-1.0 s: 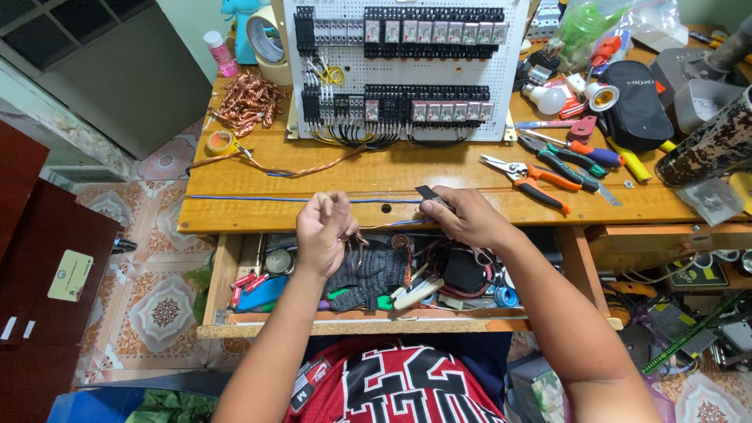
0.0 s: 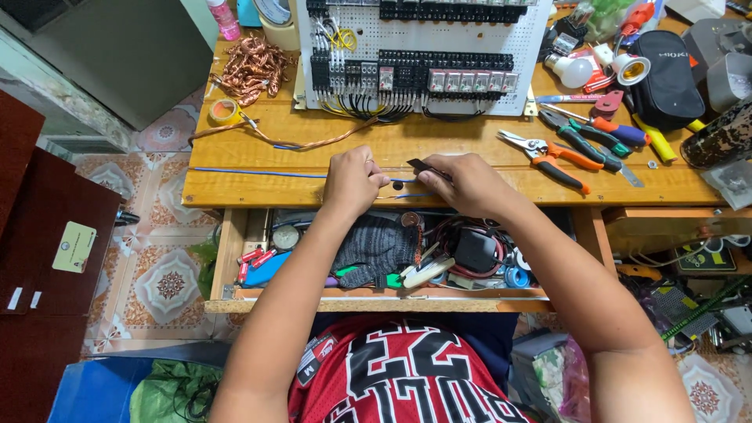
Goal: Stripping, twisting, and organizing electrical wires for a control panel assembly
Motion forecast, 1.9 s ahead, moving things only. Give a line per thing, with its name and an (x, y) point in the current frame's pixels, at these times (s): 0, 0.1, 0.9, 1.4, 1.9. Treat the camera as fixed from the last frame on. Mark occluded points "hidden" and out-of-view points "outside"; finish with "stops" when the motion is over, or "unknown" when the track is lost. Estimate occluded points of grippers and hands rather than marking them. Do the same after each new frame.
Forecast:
utility knife with dark blade: (431, 170) (431, 166) (458, 177) stops

